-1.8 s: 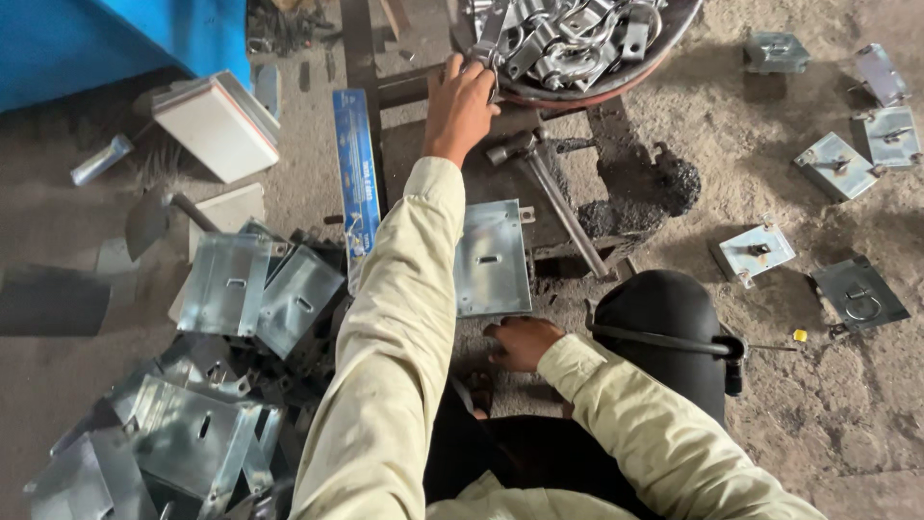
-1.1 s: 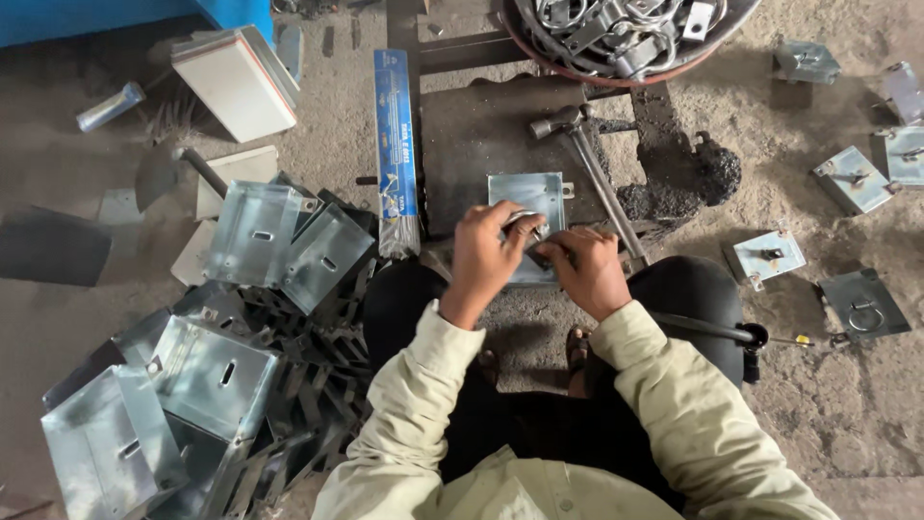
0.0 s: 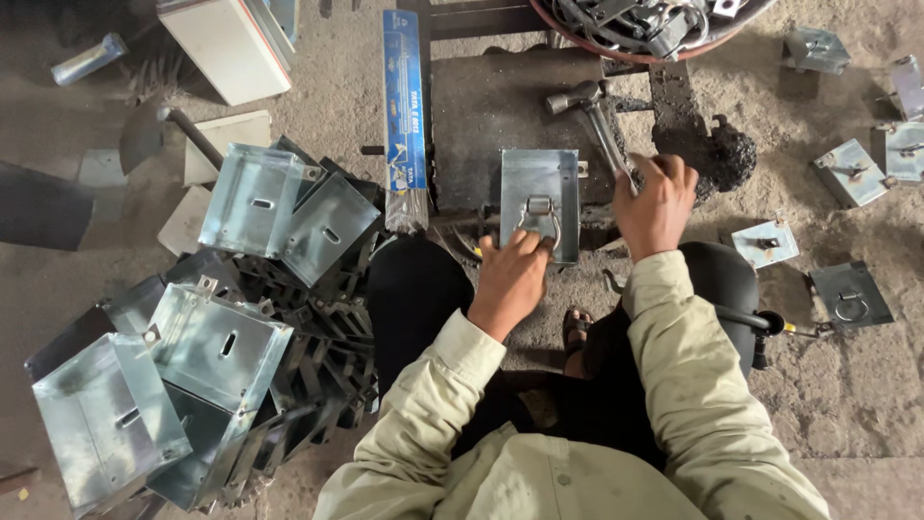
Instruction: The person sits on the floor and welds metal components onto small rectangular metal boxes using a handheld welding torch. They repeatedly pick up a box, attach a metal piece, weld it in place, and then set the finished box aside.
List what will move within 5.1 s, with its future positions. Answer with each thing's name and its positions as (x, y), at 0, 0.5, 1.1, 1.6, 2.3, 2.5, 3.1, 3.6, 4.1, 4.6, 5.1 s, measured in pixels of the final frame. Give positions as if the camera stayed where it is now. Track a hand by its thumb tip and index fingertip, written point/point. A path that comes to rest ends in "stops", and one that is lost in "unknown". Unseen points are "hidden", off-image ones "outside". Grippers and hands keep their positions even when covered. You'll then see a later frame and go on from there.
rectangular metal box: (539, 199) (539, 199) (539, 199) (539, 199) (525, 203) (546, 151) (506, 132) (505, 134) (502, 128) (510, 136) (505, 147)
metal ring latch: (539, 215) (538, 208) (544, 202) (537, 208) (525, 215) (522, 199) (513, 154) (519, 160) (503, 112) (504, 124) (501, 131)
ball-peen hammer: (605, 142) (611, 186) (636, 174) (674, 155) (604, 209) (596, 212) (531, 202) (556, 180) (593, 166) stops
black welding electrode holder: (765, 329) (765, 329) (765, 329) (765, 329) (765, 329) (765, 329) (765, 329) (765, 329) (765, 329) (765, 329) (824, 234)
left hand: (539, 267)/(545, 255) (540, 257)/(544, 244) (552, 250)/(553, 236) (548, 259)/(552, 244) (559, 243)/(544, 221) (537, 133)/(525, 143) (505, 74)/(488, 107) (505, 76)/(490, 110) (505, 178)/(514, 188) (508, 127)/(503, 108) (497, 127)/(499, 122)
right hand: (616, 180)/(626, 168) (610, 234)/(611, 230) (631, 326)/(624, 326) (691, 217)/(657, 232) (606, 244)/(614, 232) (603, 249)/(614, 227) (563, 241)/(566, 217) (576, 213)/(580, 193) (610, 182)/(619, 161) (830, 387)/(759, 399) (865, 271)/(835, 247)

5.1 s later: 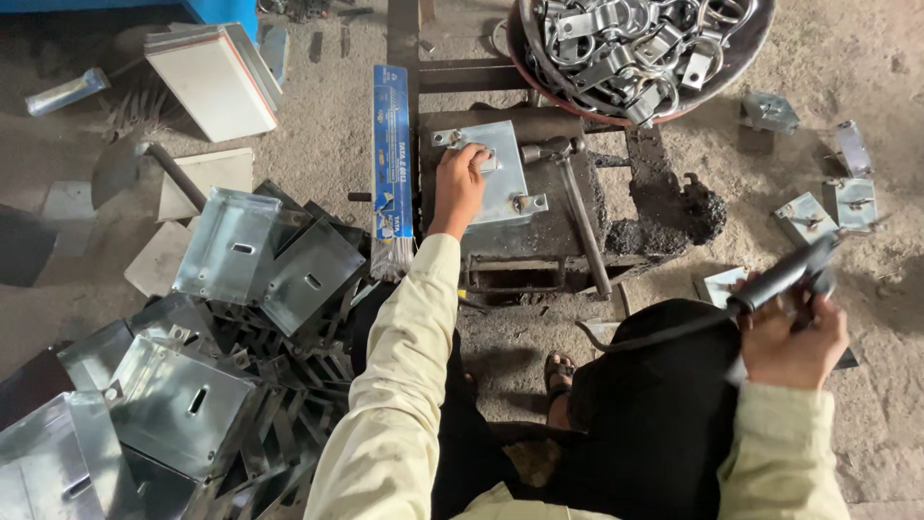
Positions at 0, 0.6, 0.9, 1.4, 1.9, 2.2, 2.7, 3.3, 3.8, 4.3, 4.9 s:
rectangular metal box: (491, 175) (503, 189) stops
metal ring latch: (487, 159) (498, 181) (498, 182) (499, 183) (498, 182) (498, 183) (500, 184) (499, 184) (499, 185) hidden hidden
black welding electrode holder: (794, 272) (565, 235) (544, 233) (541, 235) (539, 233) (538, 233) (537, 234) (536, 235) (540, 232) (536, 233) (541, 227)
left hand: (483, 156)/(485, 150) (497, 179)/(496, 163) (495, 175)/(494, 170) (495, 174)/(495, 169) (494, 173)/(494, 169) (493, 173)/(496, 170) (493, 173)/(496, 170) (490, 174)/(493, 169) (495, 173)/(494, 168) (484, 174)/(474, 167) (493, 163)/(496, 161)
right hand: (828, 303)/(800, 279) (544, 250)/(579, 225) (508, 261)/(561, 224) (503, 262)/(557, 225) (502, 261)/(556, 225) (501, 262)/(554, 225) (501, 261)/(554, 225) (501, 261)/(549, 224) (505, 260)/(556, 224) (501, 260)/(550, 221) (501, 251)/(550, 215)

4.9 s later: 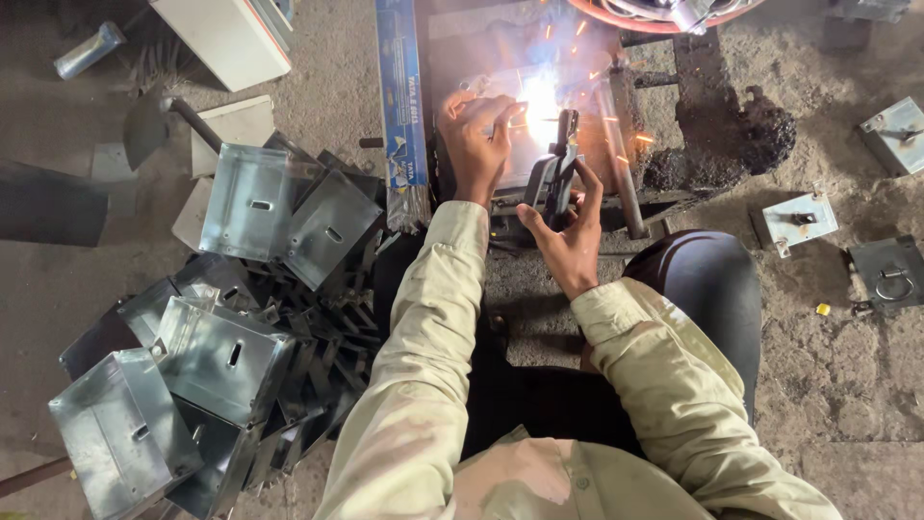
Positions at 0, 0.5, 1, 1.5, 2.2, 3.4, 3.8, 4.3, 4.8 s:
rectangular metal box: (520, 130) (520, 130) (520, 130) (520, 130) (520, 130) (514, 143) (506, 152) (508, 178) (558, 219)
metal ring latch: hidden (516, 119) (515, 134) hidden hidden (516, 128) (508, 137) (524, 185) (544, 245)
black welding electrode holder: (553, 179) (554, 179) (540, 187) (542, 190) (561, 183) (845, 322) (819, 344) (834, 428) (834, 428)
left hand: (509, 108)/(513, 105) (511, 109)/(511, 105) (510, 121)/(509, 118) (510, 129)/(511, 115) (510, 124)/(512, 119) (570, 195)/(476, 172) (544, 200)/(453, 166) (484, 216)/(476, 196) (491, 249)/(554, 219)
right hand: (522, 208)/(577, 160) (526, 208)/(586, 160) (520, 219)/(573, 169) (523, 219)/(575, 168) (534, 217)/(598, 169) (870, 338)/(839, 310) (852, 360)/(834, 365) (729, 350)/(728, 331) (532, 314)/(530, 279)

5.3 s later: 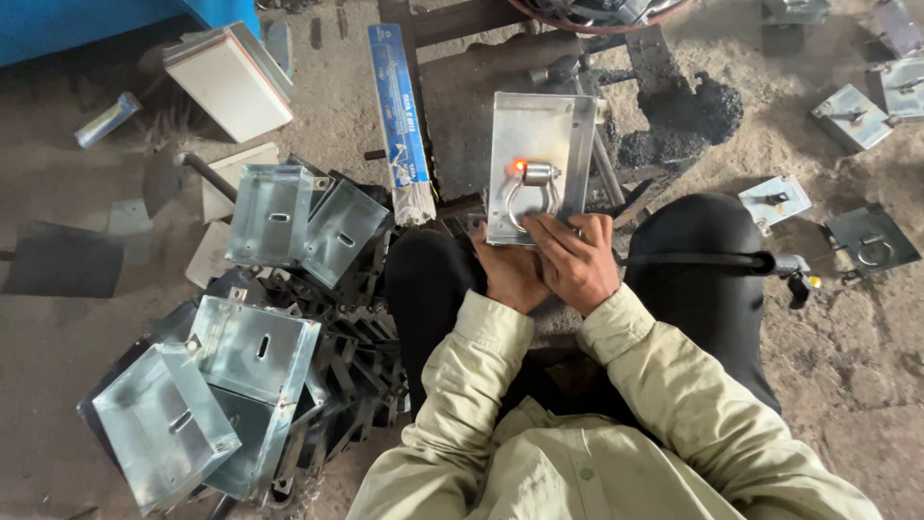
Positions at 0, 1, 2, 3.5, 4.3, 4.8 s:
rectangular metal box: (540, 169) (522, 125) stops
metal ring latch: (533, 191) (523, 116) stops
black welding electrode holder: (780, 270) (780, 270) (574, 227) (548, 254) (555, 263) (706, 147)
left hand: (482, 223)/(532, 199) (487, 173)/(466, 104) (458, 161)/(454, 146) (461, 159)/(457, 147) (464, 161)/(461, 149) (459, 157)/(454, 152)
right hand: (545, 249)/(528, 220) (796, 348)/(758, 341) (561, 267)/(607, 217) (550, 293)/(584, 240) (561, 302)/(596, 250) (676, 176)/(742, 147)

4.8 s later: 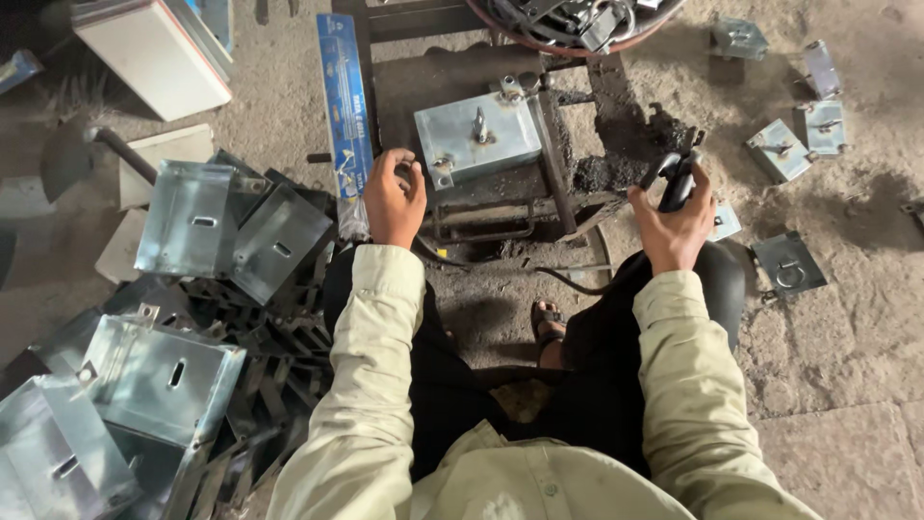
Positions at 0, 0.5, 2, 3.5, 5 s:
black welding electrode holder: (674, 179) (652, 165) (526, 183) (530, 188) (498, 211)
left hand: (416, 162)/(410, 156) (426, 182)/(428, 181) (414, 192)/(401, 173) (527, 355)/(520, 338) (543, 276)/(560, 271)
right hand: (635, 190)/(698, 165) (626, 183)/(666, 147) (517, 212)/(536, 174) (540, 200)/(543, 171) (496, 221)/(494, 176)

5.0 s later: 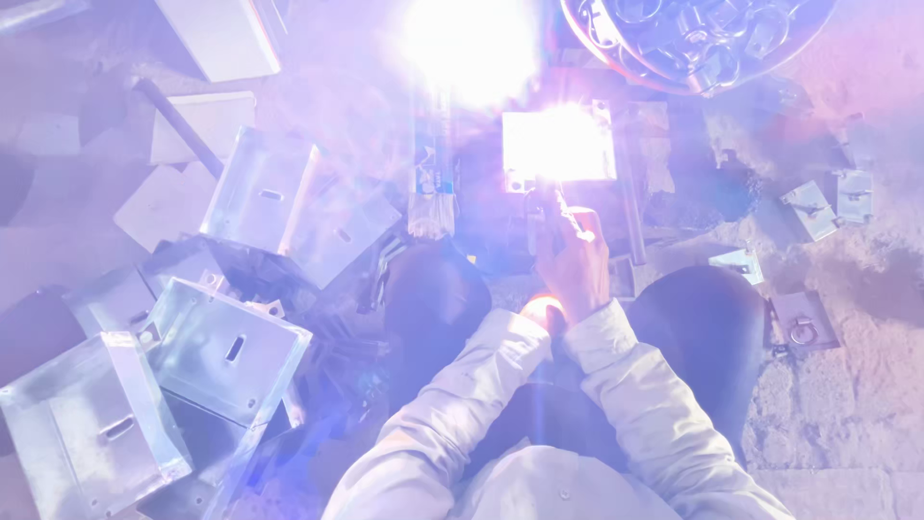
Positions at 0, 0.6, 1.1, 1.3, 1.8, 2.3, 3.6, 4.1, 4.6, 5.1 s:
rectangular metal box: (557, 146) (557, 146) (557, 146) (557, 146) (557, 146) (557, 146) (557, 146) (557, 146) (567, 159) (832, 176)
black welding electrode holder: (549, 220) (542, 203) (542, 204) (546, 202) (547, 200) (555, 205) (834, 210) (855, 358) (878, 376) (878, 376)
left hand: (555, 290)/(572, 287) (556, 276)/(575, 269) (556, 265)/(577, 255) (574, 271)/(586, 255) (560, 260)/(582, 249) (559, 264)/(577, 257) (572, 311)/(568, 295) (484, 174)/(464, 117) (507, 191)/(482, 113) (662, 292)/(675, 254)
right hand: (543, 229)/(552, 185) (543, 238)/(551, 192) (545, 232)/(557, 192) (549, 228)/(561, 189) (549, 229)/(562, 189) (550, 230)/(566, 191) (815, 250)/(793, 237) (840, 367)/(791, 349) (751, 344)/(736, 344) (548, 370)/(543, 353)

